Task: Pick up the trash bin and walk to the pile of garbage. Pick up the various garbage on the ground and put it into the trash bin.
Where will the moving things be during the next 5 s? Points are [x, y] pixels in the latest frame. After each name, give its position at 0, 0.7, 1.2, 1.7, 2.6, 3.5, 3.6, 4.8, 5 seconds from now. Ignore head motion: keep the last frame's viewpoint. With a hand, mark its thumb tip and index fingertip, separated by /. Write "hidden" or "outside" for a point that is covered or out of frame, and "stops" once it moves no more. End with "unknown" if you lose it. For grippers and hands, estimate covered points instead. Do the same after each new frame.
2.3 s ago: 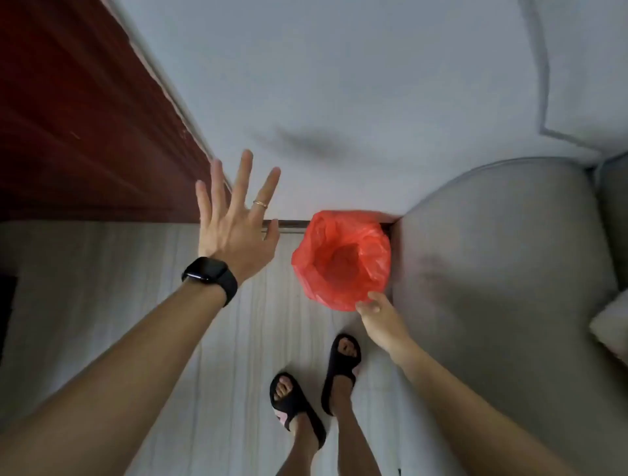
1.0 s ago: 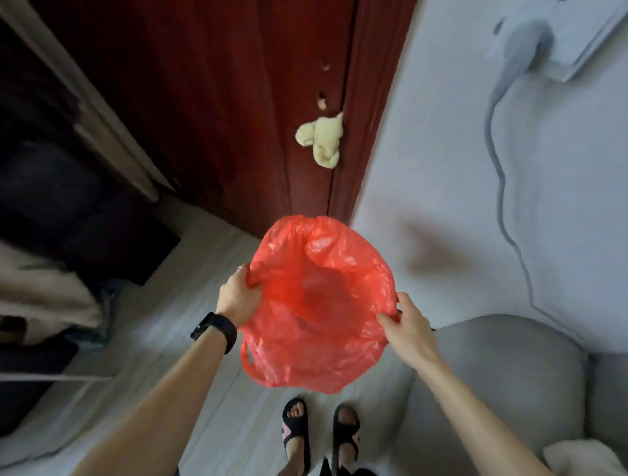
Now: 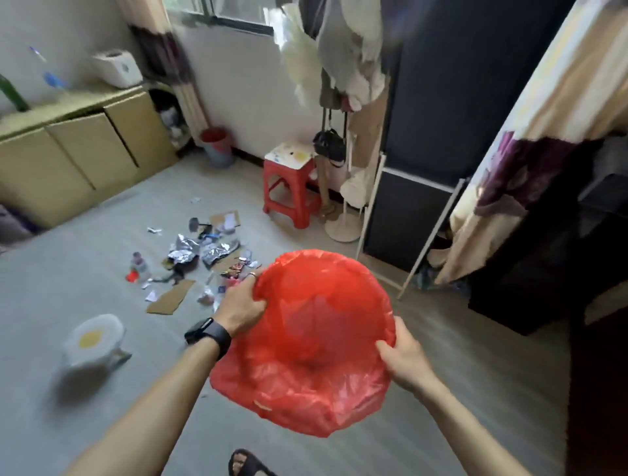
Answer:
trash bin with red liner: [314, 339] [124, 312] [97, 266] [79, 207] [50, 210] [97, 251] [100, 252] [91, 250] [91, 250]
left hand: [264, 304]/[268, 276] [63, 325]/[59, 285] [46, 267]/[48, 251] [37, 212]/[36, 198] [18, 209]/[14, 206] [70, 259]/[63, 257] [72, 258]/[68, 256] [108, 260]/[118, 259] [125, 275]/[132, 274]
right hand: [378, 343]/[376, 329] [177, 282]/[163, 250] [132, 241]/[132, 227] [114, 193]/[114, 180] [84, 198]/[94, 193] [131, 272]/[138, 265] [135, 272]/[140, 265] [142, 290]/[150, 286] [143, 296]/[152, 289]

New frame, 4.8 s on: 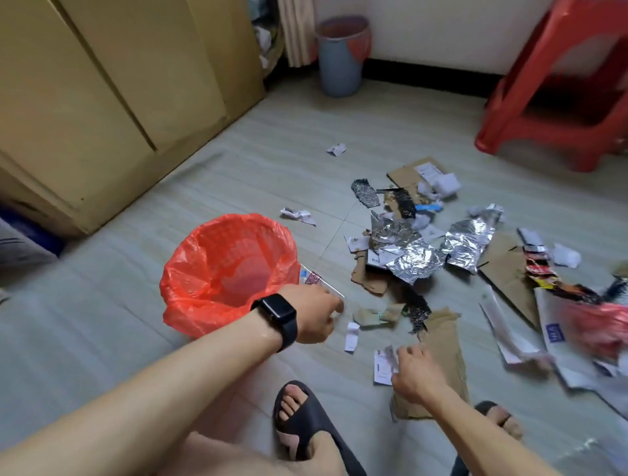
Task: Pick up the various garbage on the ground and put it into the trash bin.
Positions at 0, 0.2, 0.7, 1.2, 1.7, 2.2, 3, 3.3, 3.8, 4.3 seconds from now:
small red scrap: [307, 321] [307, 321] [307, 316] [345, 320] hidden hidden hidden hidden hidden hidden
white printed label: [385, 366] [385, 366] [385, 366] [390, 380] [313, 260] [244, 294] [244, 294] [244, 294] [244, 294] hidden
small white paper strip: [351, 337] [351, 337] [351, 337] [351, 337] [351, 337] [351, 337] [353, 327] [353, 337] [348, 325] [236, 231]
greenish wrapper with black scrap: [385, 315] [385, 315] [385, 315] [385, 315] [385, 315] [385, 315] [385, 315] [385, 320] [419, 308] [302, 234]
left hand: [330, 311]/[341, 301] [349, 337]/[353, 330] [309, 331]/[313, 324] [341, 321]/[345, 323] [259, 237]/[260, 237] [220, 271]/[228, 264] [350, 340]/[355, 329] [341, 349]/[349, 346] [353, 319]/[343, 323] [233, 226]/[233, 224]
right hand: [397, 372]/[397, 353] [403, 387]/[400, 359] [390, 385]/[389, 361] [391, 349]/[389, 346] [315, 238]/[309, 242] [268, 265]/[272, 242] [403, 325]/[405, 312] [380, 340]/[382, 330] [398, 321]/[402, 326] [300, 243]/[302, 240]

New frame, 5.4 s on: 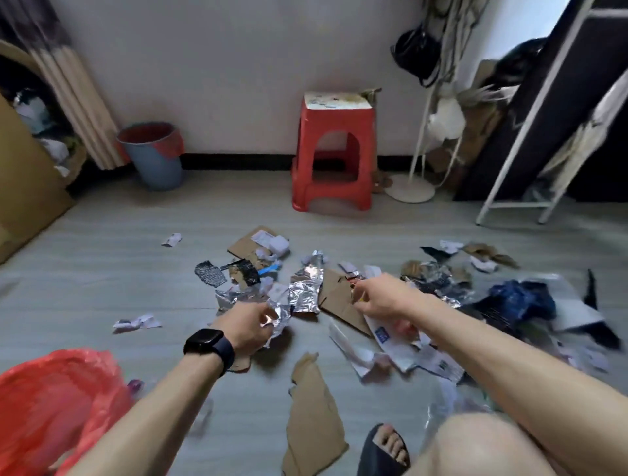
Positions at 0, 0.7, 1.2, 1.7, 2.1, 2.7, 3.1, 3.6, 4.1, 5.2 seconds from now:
long white and pink wrapper: [355, 351] [355, 351] [364, 365] [318, 325] [166, 297] outside [34, 462] [92, 468] outside hidden
white printed paper piece: hidden [428, 353] [420, 353] [373, 340] [235, 282] [56, 425] [79, 437] hidden hidden hidden
left hand: [271, 321]/[277, 316] [351, 361]/[354, 341] [346, 362]/[356, 354] [306, 328]/[305, 325] [150, 307]/[148, 302] outside [43, 463]/[52, 446] [112, 457]/[92, 424] [101, 444]/[92, 443] [155, 337]/[158, 321]
right hand: [357, 304]/[355, 303] [403, 376]/[404, 368] [418, 374]/[422, 351] [368, 336]/[366, 333] [226, 270]/[223, 265] [27, 410]/[32, 396] [92, 425]/[105, 396] [118, 413]/[114, 375] [101, 427]/[89, 370] [224, 346]/[231, 303]

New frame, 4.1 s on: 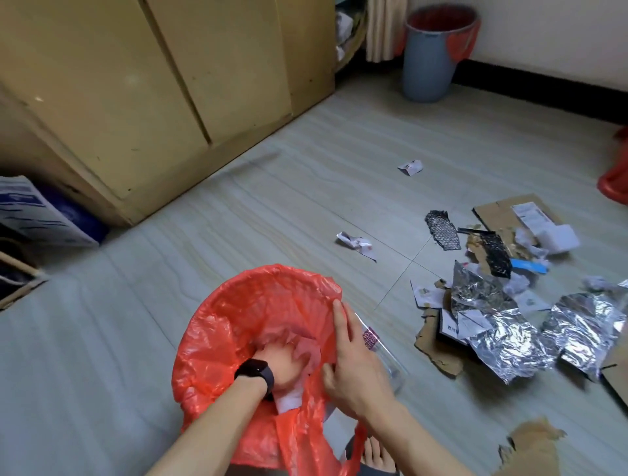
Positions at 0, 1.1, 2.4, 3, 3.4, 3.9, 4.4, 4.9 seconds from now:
twisted white paper scrap: [355, 243] [355, 243] [357, 265] hidden hidden hidden hidden hidden
silver foil sheet with white packaging: [496, 326] [499, 321] [475, 275] [317, 316] [231, 317] [234, 359] [256, 288] [278, 310]
left hand: [308, 352]/[298, 336] [370, 272]/[375, 255] [382, 274]/[366, 271] [246, 290]/[270, 304] [189, 319]/[179, 344] [199, 341]/[191, 354] [214, 240]/[216, 234] [246, 321]/[257, 290]
right hand: [330, 364]/[337, 299] [440, 333]/[467, 287] [487, 295]/[481, 288] [300, 364]/[308, 346] [282, 359]/[261, 344] [263, 422]/[267, 342] [298, 275]/[311, 263] [326, 318]/[317, 262]

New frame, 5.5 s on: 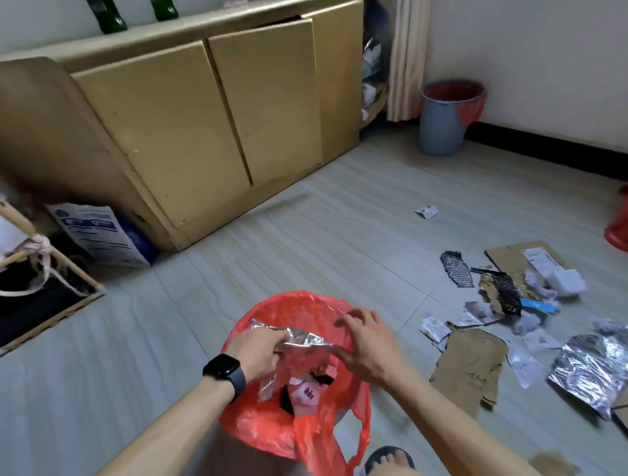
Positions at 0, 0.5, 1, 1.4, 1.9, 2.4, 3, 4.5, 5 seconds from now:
silver foil sheet with white packaging: [289, 348] [306, 377] [306, 368] [311, 372] stops
white paper scrap with small print: [435, 330] [435, 330] [435, 330] [435, 330] [435, 330] [433, 329] [432, 328] [330, 300] hidden
triangular white paper scrap: [524, 365] [524, 365] [524, 365] [524, 365] [524, 365] [524, 365] [514, 348] [416, 308] hidden
left hand: [280, 350]/[289, 340] [328, 382]/[321, 390] [336, 373]/[329, 361] [336, 333]/[336, 330] [567, 323]/[560, 323] [460, 343]/[459, 332] [439, 344]/[441, 347] [331, 302]/[341, 293] [290, 348]/[294, 332]
right hand: [330, 344]/[337, 323] [354, 357]/[343, 307] [351, 355]/[344, 306] [381, 339]/[384, 311] outside [577, 398]/[577, 382] [522, 389]/[522, 371] [416, 300]/[418, 308] [336, 344]/[329, 334]

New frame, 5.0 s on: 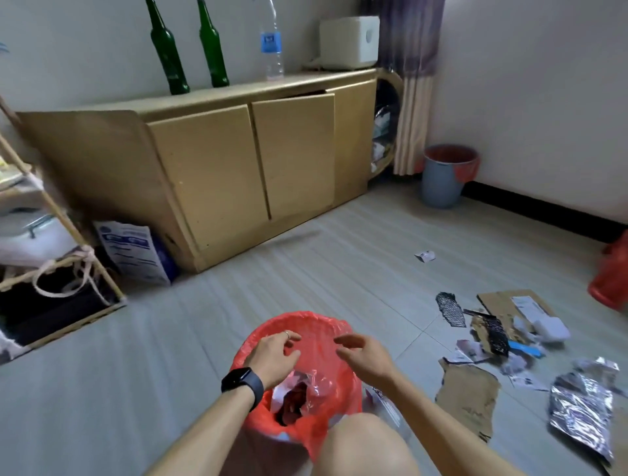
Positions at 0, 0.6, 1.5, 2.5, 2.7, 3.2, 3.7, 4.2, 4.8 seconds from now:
pointed white printed paper: [469, 351] [469, 351] [478, 358] [444, 341] [413, 326] [307, 343] hidden hidden hidden
crumpled white paper scraps: [520, 371] [520, 371] [508, 371] [518, 396] [479, 352] [349, 338] [341, 351] [333, 358] [322, 366]
black bubble wrap strip: [496, 335] [496, 335] [496, 335] [511, 378] [516, 394] [504, 403] stops
blue and white card strip: [524, 348] [524, 348] [524, 348] [519, 361] [519, 364] [518, 371] stops
torn brown taped cardboard strip: [481, 332] [481, 332] [481, 332] [468, 350] stops
left hand: [298, 353]/[301, 340] [477, 326]/[481, 319] [465, 356]/[479, 353] [443, 329]/[446, 326] [412, 313]/[410, 310] [308, 328]/[305, 324] [306, 323]/[309, 312] [445, 315]/[449, 307] [478, 407]/[485, 405]
right hand: [337, 350]/[331, 343] [565, 368]/[550, 350] [520, 384]/[510, 356] [544, 405]/[537, 397] [507, 351]/[497, 349] [363, 348]/[367, 349] [362, 354]/[350, 333] [505, 355]/[490, 342] [556, 423]/[545, 408]

